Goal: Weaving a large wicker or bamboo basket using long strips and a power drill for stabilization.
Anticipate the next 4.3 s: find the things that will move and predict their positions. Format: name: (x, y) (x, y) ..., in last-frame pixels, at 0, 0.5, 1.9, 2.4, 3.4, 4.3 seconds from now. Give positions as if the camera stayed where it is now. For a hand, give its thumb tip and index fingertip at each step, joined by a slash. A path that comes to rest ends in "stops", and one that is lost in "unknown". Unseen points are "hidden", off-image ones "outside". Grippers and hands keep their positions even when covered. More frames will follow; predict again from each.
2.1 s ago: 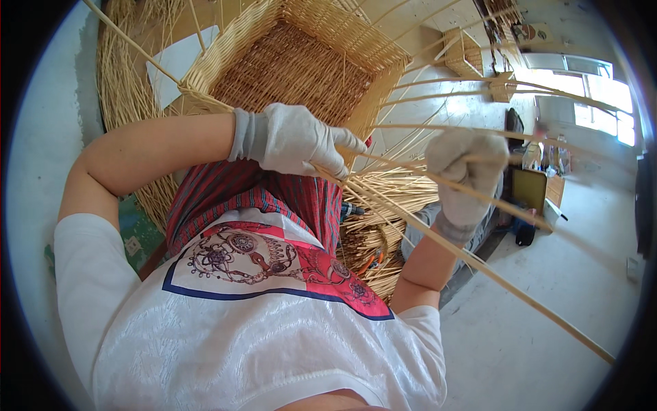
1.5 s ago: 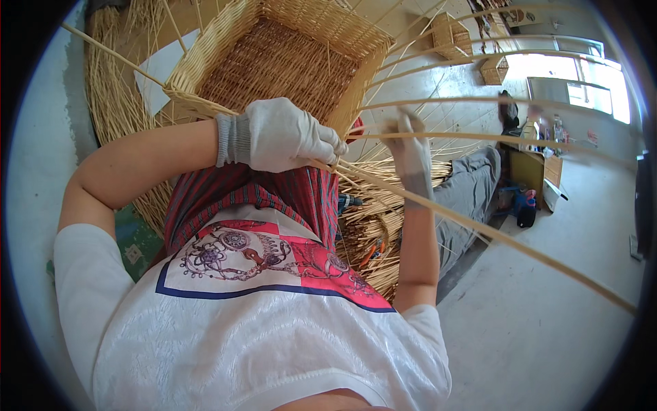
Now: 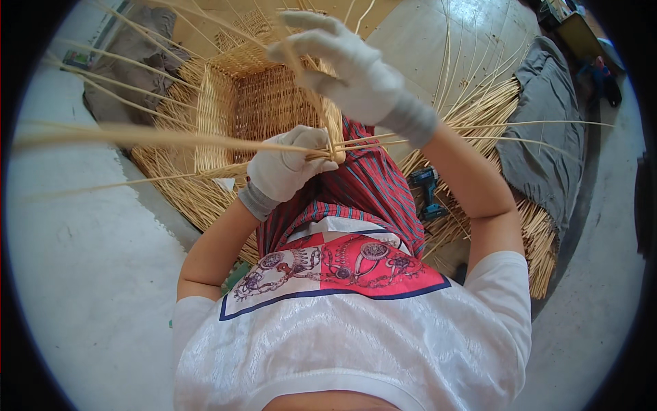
left hand: (334, 167)/(334, 132) (331, 170)/(336, 123) (320, 163)/(326, 154) (324, 125)/(321, 130) (337, 111)/(341, 94) (327, 111)/(326, 88)
right hand: (304, 63)/(285, 34) (339, 12)/outside (326, 168)/(353, 139) (323, 136)/(341, 148) (350, 55)/(364, 47) (339, 100)/(343, 81)

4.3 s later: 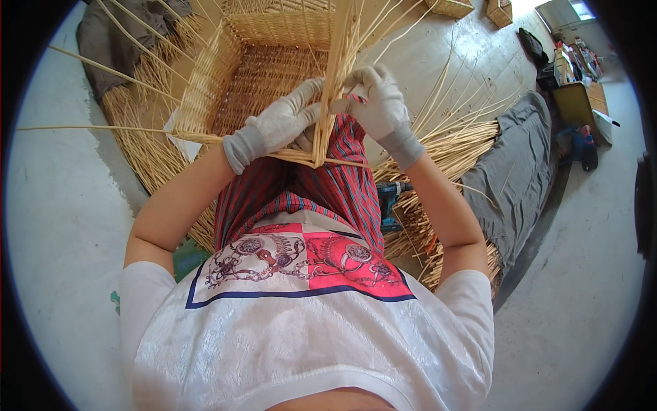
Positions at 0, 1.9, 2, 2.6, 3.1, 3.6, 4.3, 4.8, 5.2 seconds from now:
left hand: (327, 108)/(329, 85) (341, 108)/(337, 93) (337, 98)/(341, 90) (333, 119)/(338, 126) (333, 114)/(343, 108) (330, 96)/(337, 98) (346, 102)/(349, 89) (340, 98)/(340, 84) (346, 103)/(347, 89)
right hand: (339, 101)/(349, 84) (370, 88)/(349, 82) (285, 125)/(273, 113) (361, 85)/(354, 43) (385, 68)/(399, 79) (363, 84)/(380, 60) (378, 54)/(378, 46) (354, 66)/(354, 60) (381, 82)/(349, 96)

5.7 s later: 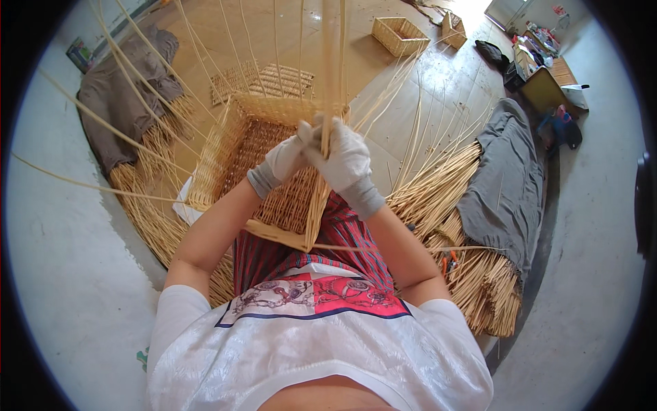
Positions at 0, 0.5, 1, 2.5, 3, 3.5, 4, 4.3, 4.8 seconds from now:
unfinished rectangular wicker basket with long stakes: (267, 159) (272, 166) (272, 168) (274, 164) (273, 172) (274, 164) (277, 164) (274, 165) (271, 165)
left hand: (317, 134)/(335, 144) (340, 169)/(337, 158) (337, 151)/(335, 156) (328, 153)/(335, 139) (322, 147)/(332, 143) (329, 151)/(337, 138) (324, 126)/(338, 129) (339, 136)/(344, 139) (353, 144)/(345, 144)
right hand: (307, 153)/(326, 117) (381, 114)/(380, 108) (362, 129)/(375, 128) (337, 105)/(329, 78) (335, 127)/(343, 126) (343, 143)/(333, 147) (314, 147)/(339, 118) (325, 116)/(318, 91) (364, 103)/(375, 94)

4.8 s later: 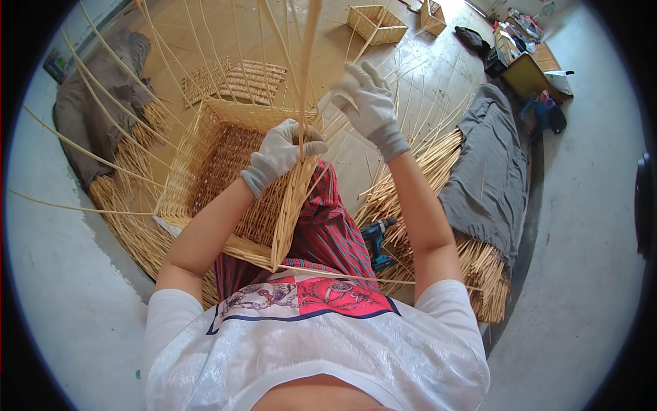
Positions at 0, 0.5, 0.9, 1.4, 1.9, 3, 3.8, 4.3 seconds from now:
left hand: (324, 144)/(317, 144) (317, 132)/(312, 148) (314, 135)/(311, 153) (315, 134)/(319, 149) (314, 129)/(320, 129) (319, 127)/(327, 131) (321, 146)/(319, 120) (314, 127)/(316, 132)
right hand: (335, 100)/(347, 89) (338, 109)/(349, 104) (341, 120)/(350, 113) (333, 130)/(343, 106) (326, 107)/(334, 80) (304, 113)/(322, 80) (337, 105)/(326, 103) (332, 108)/(331, 105)

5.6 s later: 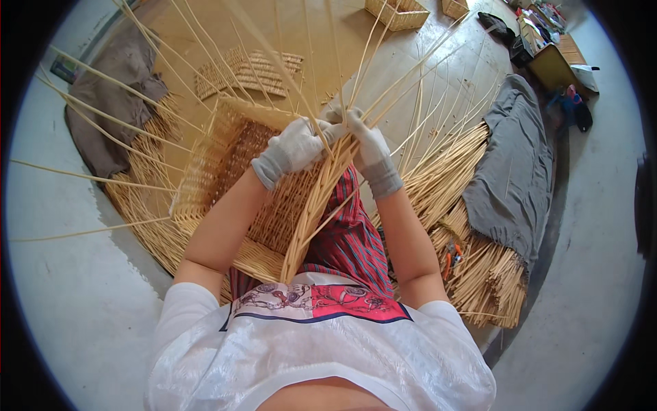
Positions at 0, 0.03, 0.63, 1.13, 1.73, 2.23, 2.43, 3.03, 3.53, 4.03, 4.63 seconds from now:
unfinished rectangular wicker basket with long stakes: (262, 185) (261, 184) (280, 133) (268, 125) (262, 149) (244, 159) (222, 167) (220, 174) (225, 168) (221, 173) (222, 174)
left hand: (339, 131)/(331, 149) (339, 131)/(332, 149) (278, 181)/(269, 153) (187, 195)/(184, 181) (224, 205)/(227, 203) (227, 212)/(204, 179) (284, 228)/(270, 189) (285, 216)/(283, 183) (297, 214)/(302, 189) (296, 205)/(301, 180) (311, 196)/(302, 175)
right hand: (349, 111)/(337, 111) (345, 112)/(335, 111) (350, 88)/(348, 92) (355, 111)/(354, 111) (351, 143)/(357, 140) (331, 167)/(331, 150) (307, 174)/(305, 150) (306, 167)/(305, 159) (315, 170)/(309, 162) (330, 197)/(314, 211) (380, 168)/(359, 192)

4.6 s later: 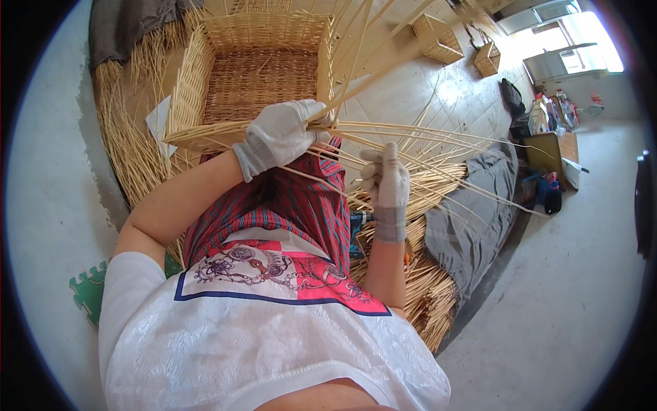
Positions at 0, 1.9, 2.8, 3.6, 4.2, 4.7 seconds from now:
unfinished rectangular wicker basket with long stakes: (255, 82) (251, 77) (248, 76) (272, 73) (275, 96) (292, 90)
left hand: (329, 141)/(327, 120) (330, 136)/(328, 113) (313, 138)/(322, 123) (300, 143)/(318, 122) (285, 166)/(312, 156) (300, 167)/(315, 157)
right hand: (397, 144)/(368, 158) (369, 92)/(369, 93) (391, 129)/(398, 128) (325, 80)/(308, 62) (350, 80)/(351, 57) (367, 118)/(371, 117)

